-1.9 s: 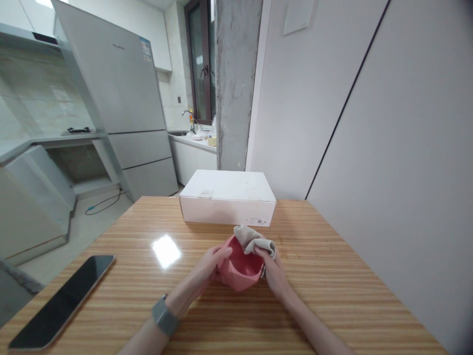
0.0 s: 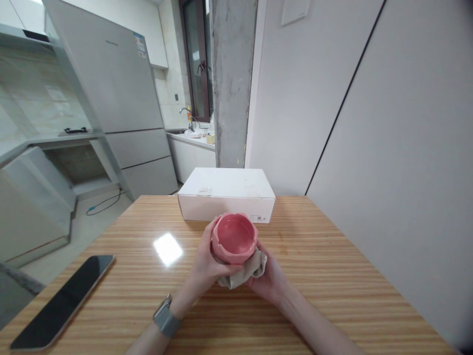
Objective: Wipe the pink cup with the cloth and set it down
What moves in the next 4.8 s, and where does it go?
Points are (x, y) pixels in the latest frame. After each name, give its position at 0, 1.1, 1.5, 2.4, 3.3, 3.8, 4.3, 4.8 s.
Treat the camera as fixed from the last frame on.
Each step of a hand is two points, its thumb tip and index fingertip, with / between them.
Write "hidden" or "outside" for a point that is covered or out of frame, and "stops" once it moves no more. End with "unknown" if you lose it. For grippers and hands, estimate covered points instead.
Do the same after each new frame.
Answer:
pink faceted cup: (234, 241) (240, 246) (228, 233) hidden hidden (301, 239) stops
light grey cloth: (247, 271) (266, 251) (292, 289) (329, 315) (340, 313) (349, 321) stops
left hand: (242, 265)/(219, 217) (244, 270)/(222, 221) (233, 248)/(224, 227) unknown
right hand: (250, 236)/(238, 243) (267, 228)/(252, 228) (305, 251)/(291, 257) (344, 284)/(337, 274) (356, 279)/(347, 266) (300, 290)/(295, 295) (246, 305)/(247, 321) (245, 310)/(247, 327)

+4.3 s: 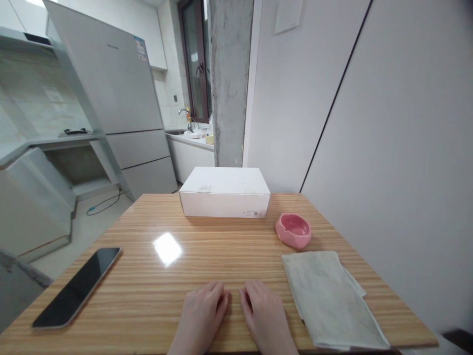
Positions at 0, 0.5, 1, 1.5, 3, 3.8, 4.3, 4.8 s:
pink faceted cup: (293, 231) (293, 231) (293, 231) (293, 231) (293, 231) (293, 231) (296, 232) (248, 226)
left hand: (222, 290)/(222, 304) (224, 294)/(223, 306) (223, 293)/(222, 305) (223, 293)/(222, 305) (224, 293)/(225, 303) (236, 284)/(237, 293) (310, 248)/(283, 209) (258, 240)/(243, 209)
right hand: (243, 287)/(244, 302) (242, 292)/(244, 307) (242, 292)/(244, 308) (242, 292)/(244, 309) (244, 292)/(244, 308) (247, 297)/(243, 306) (248, 300)/(245, 307) (245, 293)/(244, 308)

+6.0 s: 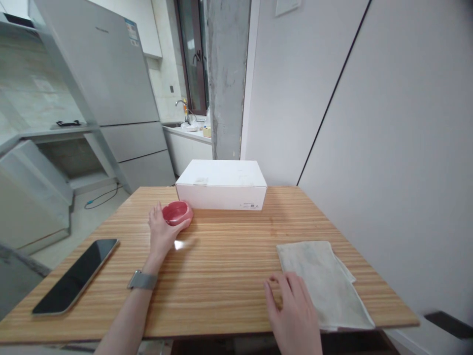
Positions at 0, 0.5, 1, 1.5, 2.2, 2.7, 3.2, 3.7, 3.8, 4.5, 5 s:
light grey cloth: (325, 282) (305, 280) (178, 286) (164, 285) (138, 285) stops
left hand: (189, 216)/(163, 201) (265, 267)/(265, 250) (166, 266)/(170, 254) unknown
right hand: (267, 284)/(269, 281) (284, 288)/(283, 279) (274, 298)/(270, 286) (276, 284)/(273, 282) (240, 276)/(242, 290) stops

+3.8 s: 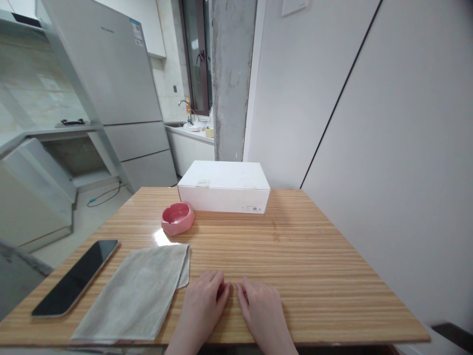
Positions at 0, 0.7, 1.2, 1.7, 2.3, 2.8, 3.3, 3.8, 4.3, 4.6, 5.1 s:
pink faceted cup: (177, 219) (177, 219) (177, 219) (178, 218) (226, 220) stops
light grey cloth: (138, 291) (138, 291) (138, 291) (138, 291) (138, 291) (138, 291) (139, 296) (155, 311) (164, 307) (153, 306) (175, 309)
left hand: (224, 283)/(222, 294) (224, 283)/(223, 294) (228, 286)/(225, 295) (186, 223)/(169, 205) (233, 231)/(222, 208) (226, 229)/(217, 208) (136, 354)/(154, 285) (153, 291)/(156, 306) (170, 291)/(167, 306) (141, 276)/(141, 284) (159, 301)/(170, 274)
right hand: (242, 284)/(242, 297) (242, 285)/(241, 298) (242, 285)/(241, 299) (242, 283)/(242, 299) (243, 283)/(242, 297) (242, 283)/(242, 298) (243, 282)/(242, 298) (236, 287)/(237, 304) outside/(168, 335) (216, 324)/(201, 323) (225, 315)/(221, 274)

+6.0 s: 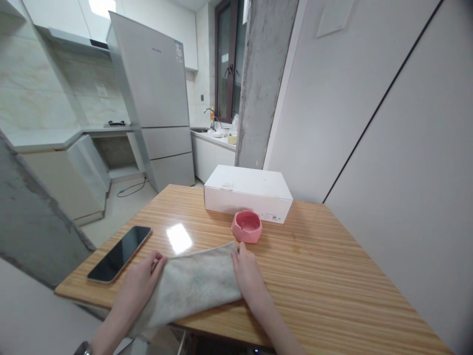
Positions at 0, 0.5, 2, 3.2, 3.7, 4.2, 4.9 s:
pink faceted cup: (247, 226) (247, 226) (248, 227) hidden (250, 238) (252, 241) (256, 239)
light grey cloth: (194, 284) (186, 287) (317, 251) (260, 240) (266, 239) (270, 243) (274, 240)
right hand: (236, 253)/(234, 252) (227, 272)/(233, 269) (317, 245)/(314, 240) (261, 265)/(249, 239) (254, 251)/(249, 232) (261, 261)/(252, 238) (264, 257)/(254, 237)

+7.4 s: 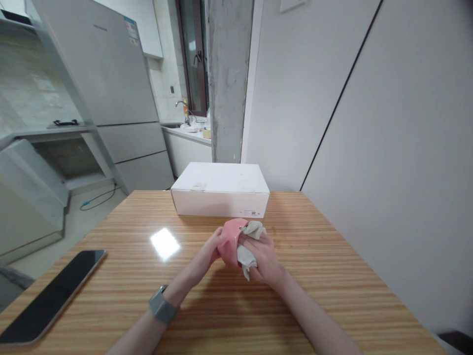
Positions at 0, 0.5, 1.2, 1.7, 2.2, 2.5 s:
pink faceted cup: (232, 243) (232, 242) (230, 243) (227, 240) (232, 242) (232, 232)
light grey cloth: (250, 248) (247, 248) (243, 249) (254, 226) (250, 229) (250, 231)
left hand: (227, 231)/(237, 226) (226, 231)/(235, 226) (228, 229)/(236, 228) (213, 219)/(227, 223) (217, 223)/(230, 224) (219, 223)/(229, 213)
right hand: (242, 263)/(230, 240) (239, 263)/(228, 244) (234, 267)/(224, 240) (261, 216)/(247, 219) (251, 220)/(240, 219) (251, 230)/(249, 222)

